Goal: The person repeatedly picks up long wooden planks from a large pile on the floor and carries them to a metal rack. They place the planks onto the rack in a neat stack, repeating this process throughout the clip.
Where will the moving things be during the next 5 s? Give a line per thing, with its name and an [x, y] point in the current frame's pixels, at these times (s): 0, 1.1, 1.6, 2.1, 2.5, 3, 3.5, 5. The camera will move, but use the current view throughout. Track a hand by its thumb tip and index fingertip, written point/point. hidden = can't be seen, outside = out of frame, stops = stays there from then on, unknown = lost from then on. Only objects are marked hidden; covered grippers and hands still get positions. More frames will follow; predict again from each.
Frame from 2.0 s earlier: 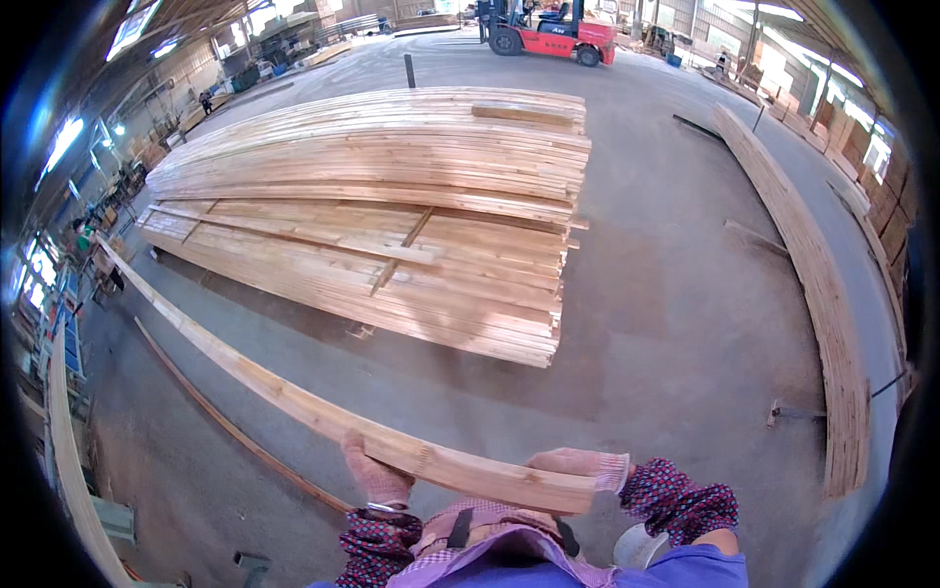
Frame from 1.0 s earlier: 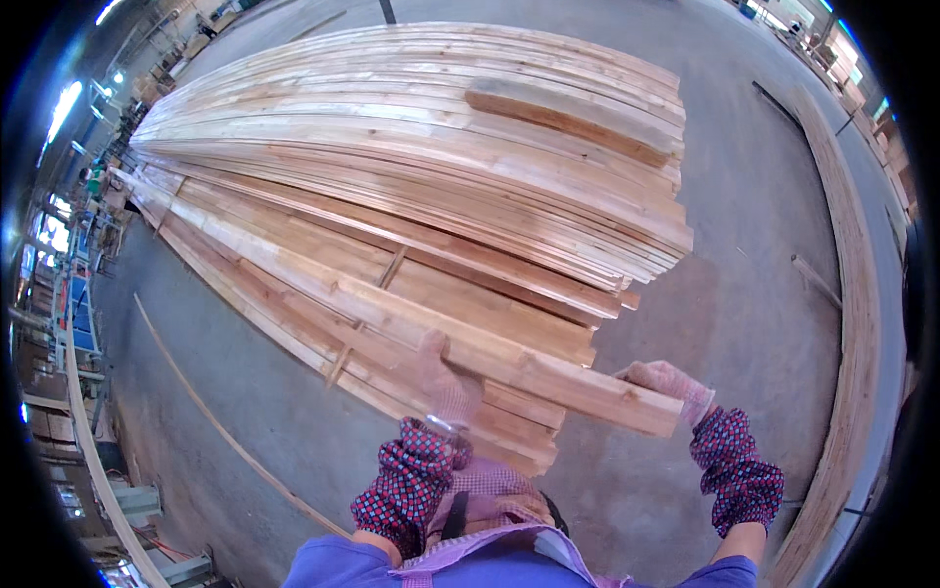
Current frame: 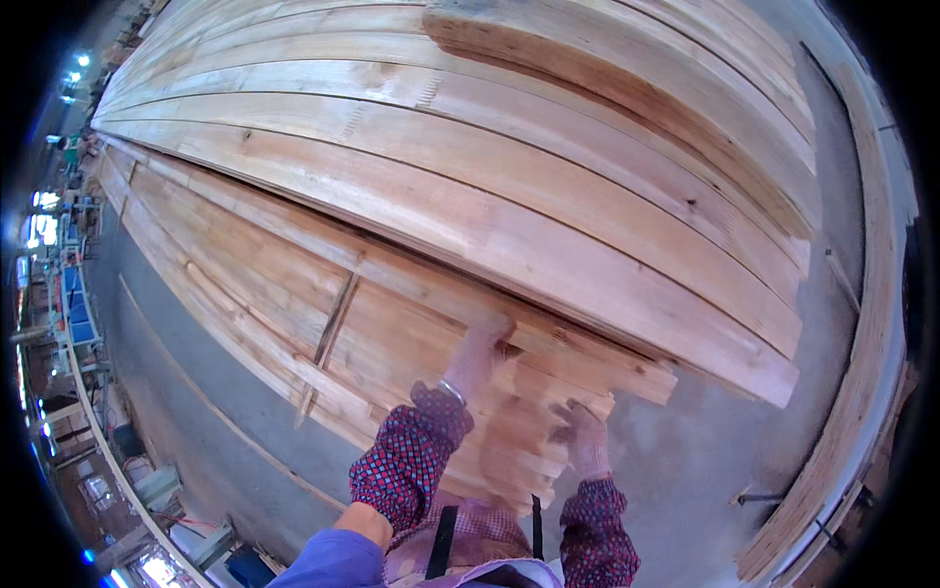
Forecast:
long wooden plank: [404, 276] [296, 217] hidden hidden hidden hidden hidden hidden
short wooden block: [632, 97] [632, 97] [632, 97] [632, 97] [632, 97] [606, 66] [276, 127] [110, 260]
left hand: [512, 338]/[512, 317] [444, 439]/[448, 428] [433, 518]/[435, 512] [298, 494]/[300, 493] [304, 492]/[303, 490] [295, 441]/[302, 444] [229, 377]/[242, 349] [108, 299]/[114, 290]
right hand: [593, 404]/[577, 399] [579, 325]/[568, 324] [372, 406]/[399, 371] [371, 388]/[392, 381] [419, 278]/[458, 250] [611, 81]/[629, 50] [309, 140]/[264, 80] [118, 267]/[125, 269]

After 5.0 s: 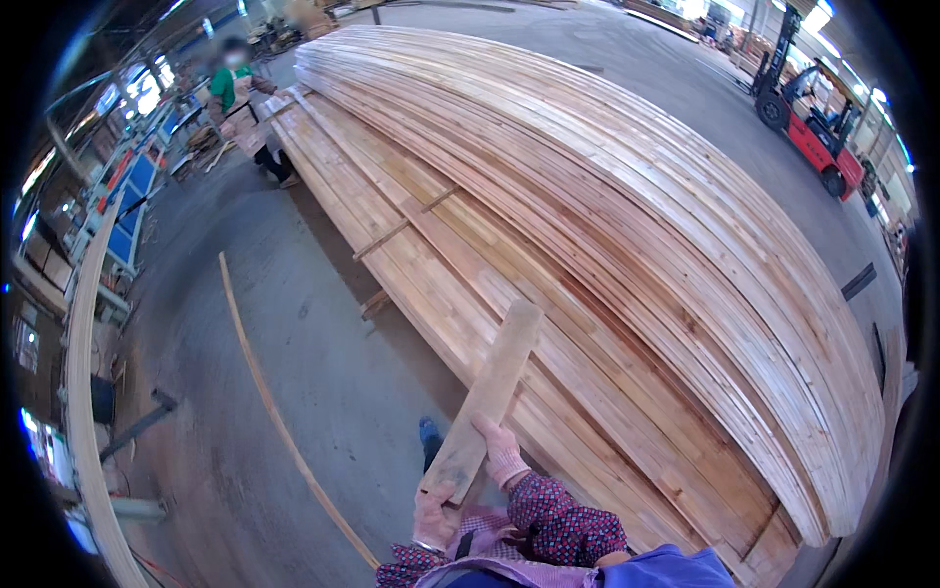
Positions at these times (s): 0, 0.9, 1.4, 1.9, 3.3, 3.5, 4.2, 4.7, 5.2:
short wooden block: [483, 400] [463, 247] [465, 240] [455, 216] [448, 218] [446, 217] [446, 202] [455, 178] [431, 183]
left hand: [454, 485]/[454, 460] [428, 291]/[433, 286] [426, 283]/[428, 280] [409, 240]/[414, 243] [420, 246]/[420, 244] [415, 237]/[415, 234] [420, 223]/[417, 223] [414, 246]/[425, 243] [452, 257]/[461, 257]
right hand: [478, 415]/[473, 418] [461, 252]/[466, 256] [459, 258]/[464, 263] [461, 236]/[464, 242] [474, 217]/[470, 227] [471, 223]/[472, 230] [476, 205]/[473, 219] [472, 180]/[475, 187] [421, 198]/[444, 194]

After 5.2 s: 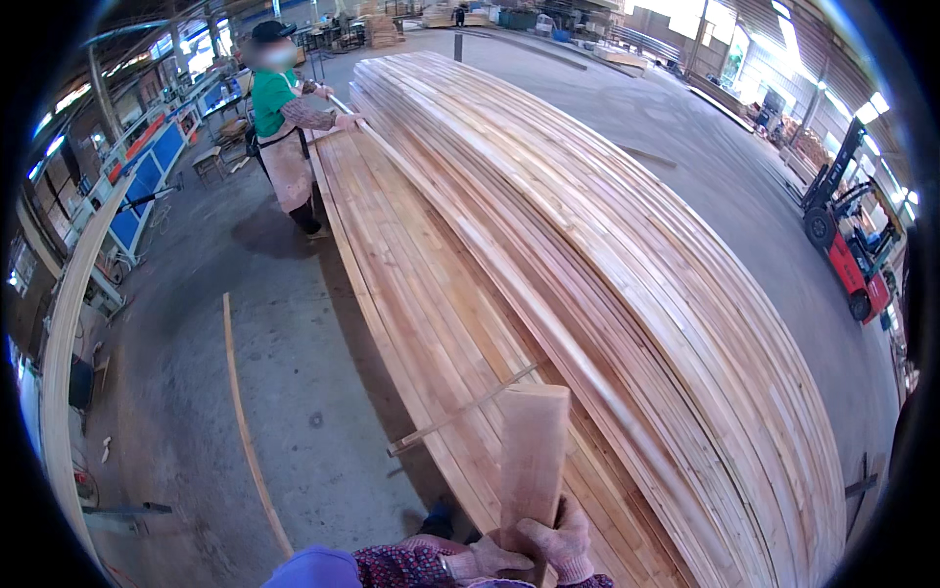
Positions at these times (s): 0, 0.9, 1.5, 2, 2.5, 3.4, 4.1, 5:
short wooden block: [532, 470] [552, 485] [509, 414] [503, 366] [510, 333] [510, 340] [506, 342] [448, 298]
left hand: [535, 562]/[538, 541] [539, 554]/[540, 534] [411, 445]/[442, 448] [413, 385]/[443, 388] [441, 384]/[447, 377] [420, 351]/[439, 358] [426, 349]/[440, 356] [408, 320]/[421, 320]
right hand: [525, 522]/[548, 496] [552, 513]/[555, 501] [522, 404]/[521, 405] [530, 346]/[524, 353] [531, 314]/[523, 320] [558, 321]/[549, 324] [554, 323]/[545, 330] [454, 286]/[450, 296]

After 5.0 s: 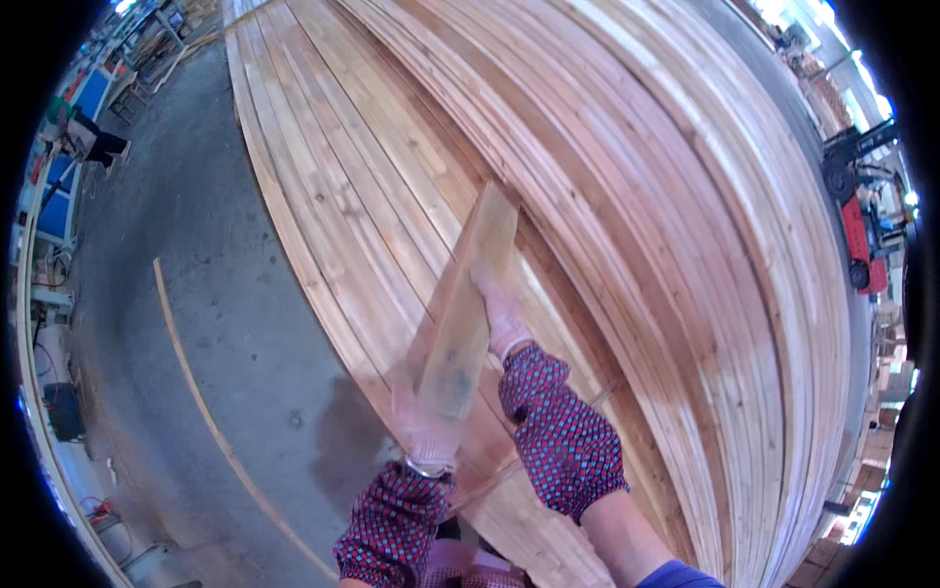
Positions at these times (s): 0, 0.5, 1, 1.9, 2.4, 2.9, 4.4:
short wooden block: [470, 301] [371, 246] [462, 134] [479, 234] [685, 524] outside [680, 529]
left hand: [401, 373]/[425, 357] [427, 406]/[392, 391] [403, 347]/[363, 350] [405, 355]/[367, 359] [512, 383]/[498, 356] [711, 384]/[710, 365] [736, 366]/[733, 349]
right hand: [478, 271]/[466, 279] [420, 308]/[432, 258] [485, 118]/[460, 115] [542, 277]/[522, 228] [674, 557]/[695, 529] outside [678, 537]/[673, 539]

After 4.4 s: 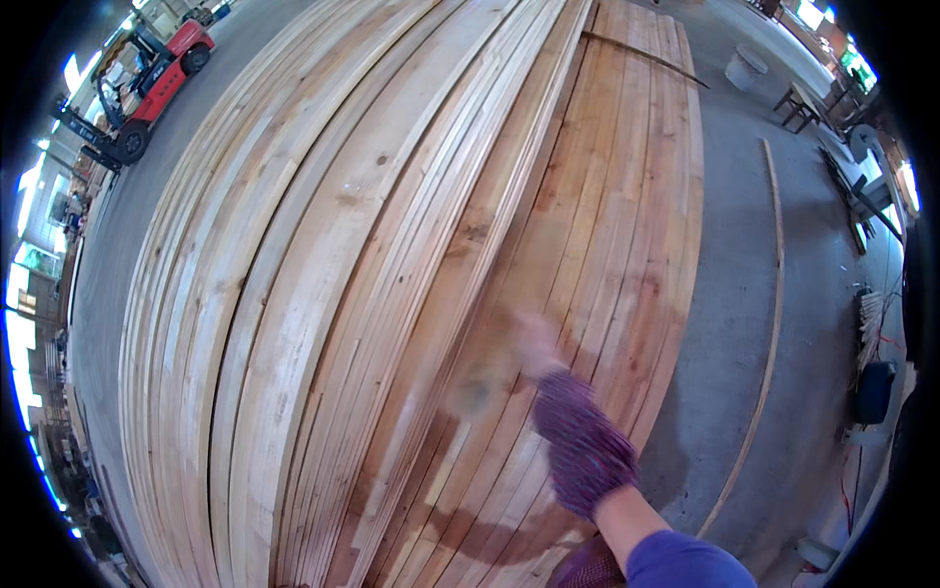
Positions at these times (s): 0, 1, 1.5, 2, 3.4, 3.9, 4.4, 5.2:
short wooden block: [507, 323] [701, 437] [788, 250] outside hidden hidden hidden hidden
bundle of long wooden planks: hidden hidden hidden hidden [906, 324] [906, 324] hidden [893, 220]
left hand: outside [570, 518]/[558, 501] [800, 350]/[787, 343] outside [731, 60]/[731, 60] [822, 112]/[821, 114] unknown
right hand: [521, 318]/[531, 307] [712, 441]/[707, 408] [806, 280]/[783, 274] [812, 302]/[802, 314] [799, 147]/[795, 152] [845, 130]/[841, 136] [865, 153]/[862, 162] [868, 167]/[861, 168]

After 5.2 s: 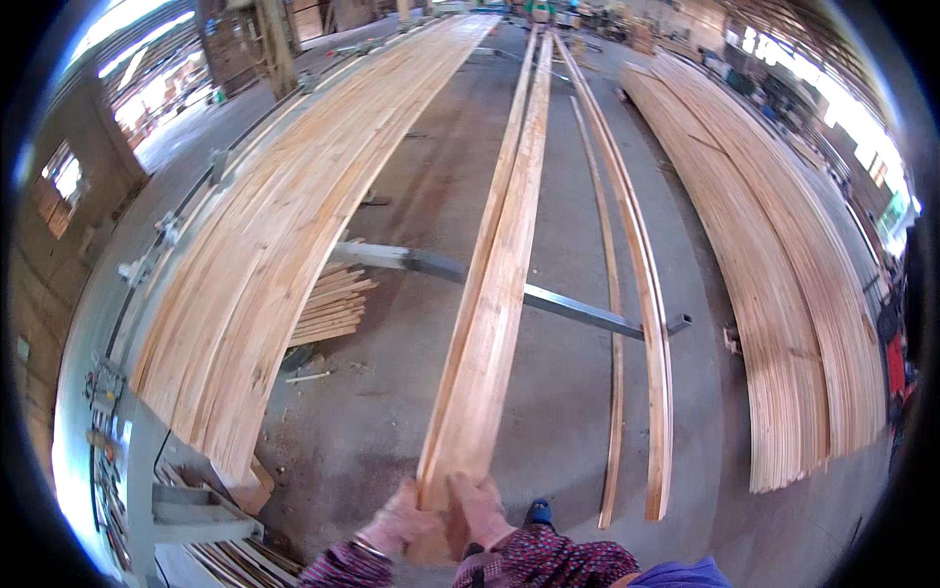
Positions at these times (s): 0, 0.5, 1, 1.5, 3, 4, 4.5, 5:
bundle of long wooden planks: [499, 272] [591, 323] [626, 335] [625, 396] [613, 370] [635, 304] [672, 274] [753, 285]
left hand: [448, 515]/[432, 489] [580, 529]/[552, 511] [629, 519]/[607, 503] [627, 520]/[616, 506] [620, 490]/[612, 475] [621, 386]/[647, 399] [656, 381]/[672, 395] [728, 360]/[725, 368]
right hand: [456, 473]/[460, 479] [594, 486]/[581, 493] [613, 494]/[624, 479] [687, 483]/[677, 487] [648, 520]/[619, 514] [607, 518]/[645, 500] [674, 528]/[697, 507] [743, 493]/[752, 475]

